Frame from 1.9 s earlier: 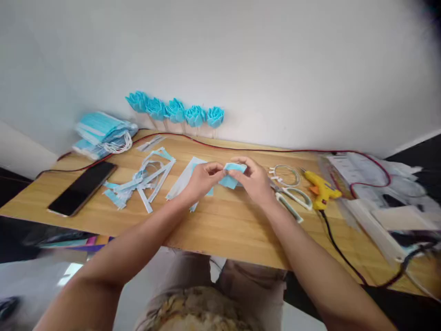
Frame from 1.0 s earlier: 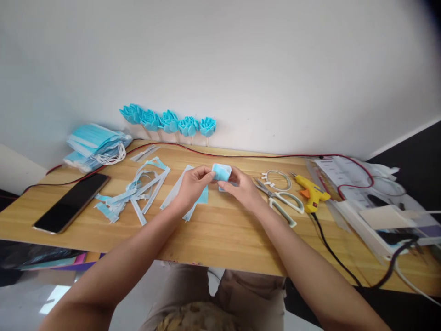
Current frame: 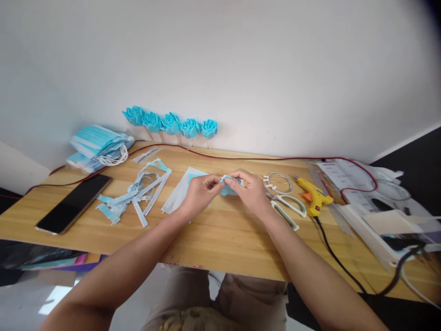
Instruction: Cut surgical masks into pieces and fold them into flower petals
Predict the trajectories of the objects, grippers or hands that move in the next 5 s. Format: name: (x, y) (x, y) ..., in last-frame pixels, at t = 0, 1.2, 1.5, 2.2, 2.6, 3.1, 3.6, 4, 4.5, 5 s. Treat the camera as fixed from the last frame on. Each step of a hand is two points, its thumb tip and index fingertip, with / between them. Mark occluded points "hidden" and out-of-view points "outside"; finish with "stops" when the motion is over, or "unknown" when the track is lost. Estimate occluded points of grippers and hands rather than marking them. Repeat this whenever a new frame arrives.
folded blue mask piece: (227, 182) (225, 187) (225, 182) (219, 175) (223, 177) (225, 180) (225, 183) (233, 185) stops
left hand: (224, 184)/(224, 187) (225, 184)/(226, 182) (224, 183)/(220, 189) (220, 174)/(220, 179) (222, 178)/(222, 181) (224, 178)/(223, 180) (225, 179)/(222, 185) (229, 187)/(226, 192) stops
right hand: (225, 181)/(224, 180) (227, 178)/(226, 181) (221, 183)/(222, 173) (222, 184)/(225, 186) (225, 177)/(231, 184) (233, 173)/(233, 182) (231, 175)/(230, 167) (235, 171)/(234, 177) stops

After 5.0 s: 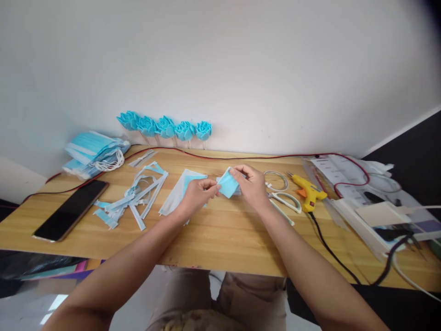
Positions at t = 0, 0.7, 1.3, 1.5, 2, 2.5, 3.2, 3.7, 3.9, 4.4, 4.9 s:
folded blue mask piece: (228, 184) (222, 192) (217, 177) (217, 177) (216, 176) (220, 186) (225, 184) stops
left hand: (221, 185)/(220, 193) (224, 187)/(222, 188) (215, 176)/(210, 185) (215, 176)/(210, 186) (216, 176)/(215, 183) (220, 181)/(215, 189) (222, 186)/(216, 194) stops
right hand: (230, 169)/(230, 174) (221, 179)/(220, 183) (218, 184)/(217, 166) (218, 183)/(217, 169) (217, 183)/(218, 178) (228, 172)/(226, 166) (228, 172)/(228, 174) stops

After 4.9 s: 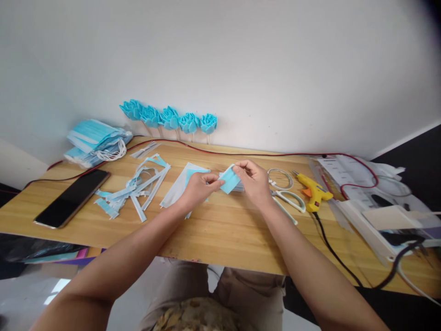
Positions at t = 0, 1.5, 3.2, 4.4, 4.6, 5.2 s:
folded blue mask piece: (229, 180) (220, 171) (212, 168) (212, 169) (207, 165) (201, 156)
white-handled scissors: (280, 195) (280, 195) (280, 195) (276, 196) (274, 197) (297, 190)
left hand: (225, 181)/(218, 190) (219, 171)/(222, 173) (212, 163)/(214, 168) (217, 170)/(214, 168) (212, 166)/(208, 164) (204, 155)/(202, 154)
right hand: (234, 167)/(233, 169) (222, 181)/(221, 160) (233, 185)/(234, 173) (270, 188)/(267, 189) (281, 206)/(281, 194) (305, 195)/(279, 187)

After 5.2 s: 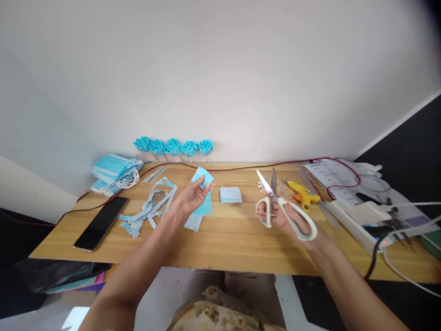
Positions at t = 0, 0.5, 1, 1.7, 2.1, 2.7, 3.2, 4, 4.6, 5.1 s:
white-handled scissors: (275, 200) (233, 205) (233, 204) (229, 199) (223, 191) (225, 195) (226, 196) stops
left hand: (205, 176)/(203, 176) (204, 177)/(204, 176) (206, 177)/(204, 178) (213, 180)/(213, 176) (206, 175)/(204, 176) (207, 176)/(206, 175) (208, 176)/(207, 178) stops
right hand: (283, 203)/(266, 198) (237, 203)/(222, 206) (238, 202)/(223, 205) (233, 197)/(220, 200) (231, 186)/(216, 193) (234, 189)/(218, 196) (234, 191)/(218, 197) (232, 195)/(217, 200) (230, 194)/(214, 195) (230, 194)/(215, 196)

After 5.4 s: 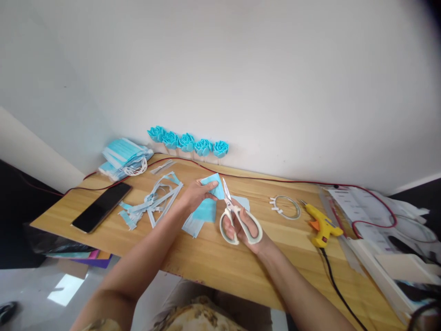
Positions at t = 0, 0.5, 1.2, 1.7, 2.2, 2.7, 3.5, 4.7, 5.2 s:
right hand: (241, 208)/(222, 205) (239, 209)/(222, 202) (239, 209)/(221, 201) (239, 208)/(223, 199) (241, 210)/(226, 195) (237, 212)/(227, 194) (240, 212)/(224, 200) stops

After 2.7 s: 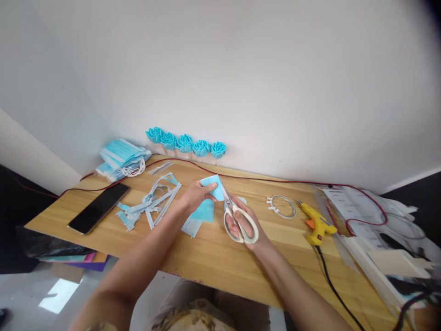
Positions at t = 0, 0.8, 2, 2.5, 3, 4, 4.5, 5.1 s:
left hand: (219, 185)/(219, 188) (214, 180)/(212, 185) (214, 179)/(213, 184) (214, 178)/(214, 184) (218, 185)/(220, 184) (220, 186)/(218, 189) (220, 186)/(219, 189) (222, 189)/(221, 192)

